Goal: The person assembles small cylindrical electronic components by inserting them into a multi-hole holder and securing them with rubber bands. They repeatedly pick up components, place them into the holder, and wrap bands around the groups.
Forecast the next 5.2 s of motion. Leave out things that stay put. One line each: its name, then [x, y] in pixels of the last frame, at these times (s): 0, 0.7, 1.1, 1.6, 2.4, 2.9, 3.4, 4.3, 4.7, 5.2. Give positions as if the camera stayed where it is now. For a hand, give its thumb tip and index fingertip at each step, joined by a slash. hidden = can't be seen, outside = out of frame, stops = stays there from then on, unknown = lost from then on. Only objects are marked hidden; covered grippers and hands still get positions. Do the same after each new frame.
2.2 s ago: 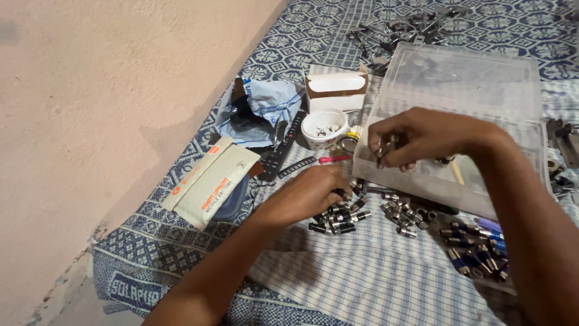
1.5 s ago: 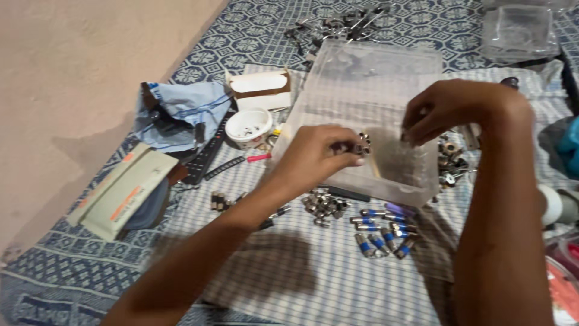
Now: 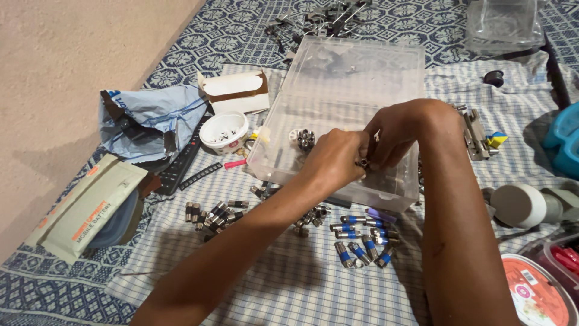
bunch of black and silver connectors: [364, 163] [370, 165] [371, 166] [372, 166] [374, 168] [376, 167] [376, 165] [374, 170] stops
left hand: [357, 171]/[360, 154] [359, 175]/[362, 142] [362, 176]/[361, 144] [371, 155]/[365, 130] [379, 164]/[380, 156] [370, 171]/[372, 165] [376, 176]/[384, 149] [232, 195]/[233, 187] [224, 205]/[222, 196] [221, 201]/[234, 189]
right hand: [375, 166]/[367, 157] [382, 140]/[382, 140] [384, 145]/[377, 143] [375, 144]/[377, 135] [394, 136]/[391, 127] [396, 126]/[393, 121] [395, 125]/[392, 119] [249, 188]/[245, 183] [251, 199]/[246, 195] [392, 120]/[397, 102]

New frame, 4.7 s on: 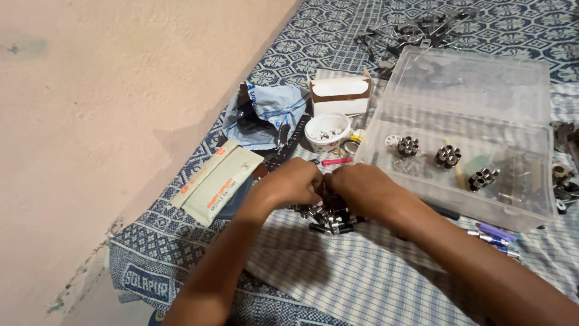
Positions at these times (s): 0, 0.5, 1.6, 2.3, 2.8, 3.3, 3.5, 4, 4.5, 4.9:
black and silver connector: hidden [520, 120] [574, 113] [528, 131] [502, 170] hidden hidden hidden hidden hidden
left hand: [313, 200]/[309, 192] [322, 196]/[333, 186] [491, 181]/[494, 180] [533, 145]/[548, 123] [502, 170]/[509, 161] [484, 195]/[493, 184] [480, 193]/[493, 175] [482, 204]/[502, 184] [481, 200]/[495, 183] [498, 178]/[511, 164]
right hand: [341, 198]/[334, 193] [523, 128]/[527, 109] outside/[574, 106] [540, 137]/[522, 108] [548, 119]/[531, 100] [550, 116]/[541, 96] [549, 115]/[542, 96] [545, 116]/[541, 98] [543, 120]/[532, 103] [539, 120]/[528, 101]

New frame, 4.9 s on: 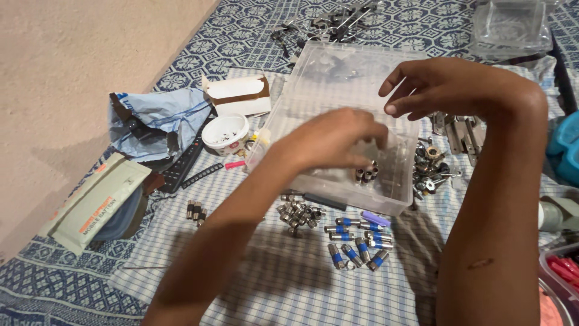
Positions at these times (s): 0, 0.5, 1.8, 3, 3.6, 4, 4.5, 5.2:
small bunch of silver-tipped connectors: hidden hidden hidden [230, 186] [219, 184] [209, 189] [239, 155] [310, 164]
handful of black and silver connectors: hidden hidden [229, 202] [237, 183] [237, 181] [238, 159] [331, 126] [339, 120]
left hand: [367, 164]/[377, 151] [258, 171]/[264, 156] [216, 215]/[227, 199] [226, 204]/[223, 184] [215, 202]/[224, 185] [205, 208]/[211, 197] [243, 172]/[246, 158] [307, 172]/[317, 163]
right hand: [389, 110]/[387, 93] [285, 141]/[280, 133] [232, 213]/[225, 197] [230, 197]/[228, 176] [227, 195]/[228, 175] [231, 173]/[227, 168] [326, 130]/[321, 131] [336, 124]/[334, 125]

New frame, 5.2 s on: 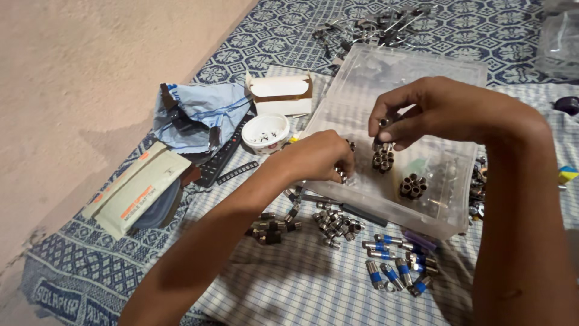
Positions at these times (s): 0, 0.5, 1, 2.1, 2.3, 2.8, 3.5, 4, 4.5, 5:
handful of black and silver connectors: [384, 134] [365, 128] [360, 114] [367, 122] [368, 129] [364, 134] [355, 131] [365, 109] [362, 117] [358, 130]
black and silver connector: hidden hidden [347, 125] [320, 137] [317, 129] [326, 161] hidden hidden hidden hidden
black and silver connector: hidden hidden hidden hidden hidden hidden hidden [341, 139] [328, 140] [324, 154]
left hand: [337, 182]/[350, 173] [339, 152]/[339, 130] [344, 139]/[339, 108] [313, 141]/[312, 129] [316, 129]/[327, 130] [318, 160]/[327, 154] [321, 159]/[323, 137] [333, 151]/[339, 133] [317, 146]/[332, 140] [312, 162]/[317, 156]
right hand: [379, 138]/[377, 138] [365, 131]/[361, 126] [357, 127]/[350, 118] [362, 126]/[364, 125] [363, 135]/[368, 135] [356, 143]/[364, 144] [353, 140]/[353, 142] [360, 117]/[353, 122] [359, 126]/[355, 129] [354, 140]/[366, 149]

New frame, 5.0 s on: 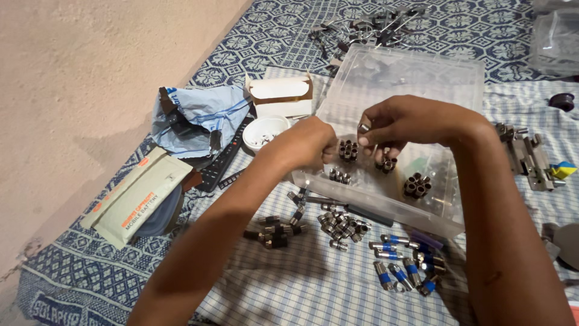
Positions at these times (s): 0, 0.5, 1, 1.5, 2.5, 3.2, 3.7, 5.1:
handful of black and silver connectors: [365, 129] [365, 132] [365, 134] [365, 135] [367, 135] [373, 139] [375, 132] [378, 130]
black and silver connector: [330, 153] [325, 165] [331, 167] [333, 169] hidden hidden hidden hidden
black and silver connector: hidden hidden hidden hidden hidden [342, 125] [358, 127] [350, 165]
left hand: [316, 162]/[321, 156] [317, 169]/[324, 162] [320, 162]/[330, 162] [323, 162]/[337, 164] [362, 137]/[369, 127] [331, 131]/[337, 116] [353, 135]/[352, 119] [344, 161]/[354, 162]
right hand: [360, 139]/[372, 147] [361, 143]/[376, 150] [362, 144]/[377, 149] [361, 146]/[378, 150] [368, 147]/[357, 142] [370, 128]/[360, 131] [366, 119]/[361, 126] [370, 118]/[370, 124]

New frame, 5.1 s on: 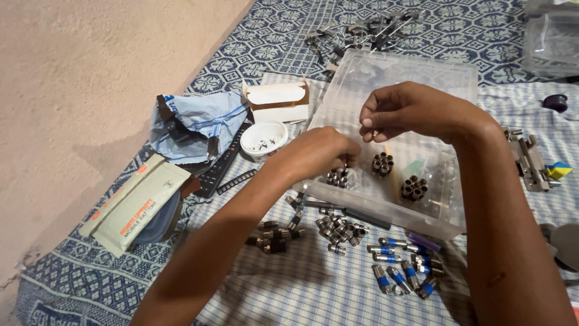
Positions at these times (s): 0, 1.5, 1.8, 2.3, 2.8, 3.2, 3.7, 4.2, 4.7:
handful of black and silver connectors: [373, 133] [358, 132] [356, 129] [347, 135] [336, 173] hidden hidden hidden hidden
left hand: [340, 164]/[350, 165] [350, 140]/[361, 122] [347, 140]/[362, 123] [335, 138]/[347, 130] [331, 179]/[339, 171] [326, 188]/[338, 183] [327, 185]/[339, 182] [325, 172]/[336, 155] [275, 219]/[281, 211]
right hand: [364, 121]/[365, 127] [368, 131]/[345, 106] [366, 137]/[351, 114] [370, 140]/[353, 123] [367, 141]/[359, 126] [370, 143]/[359, 124] [369, 141]/[361, 127] [362, 155]/[356, 149] [320, 175]/[312, 172]

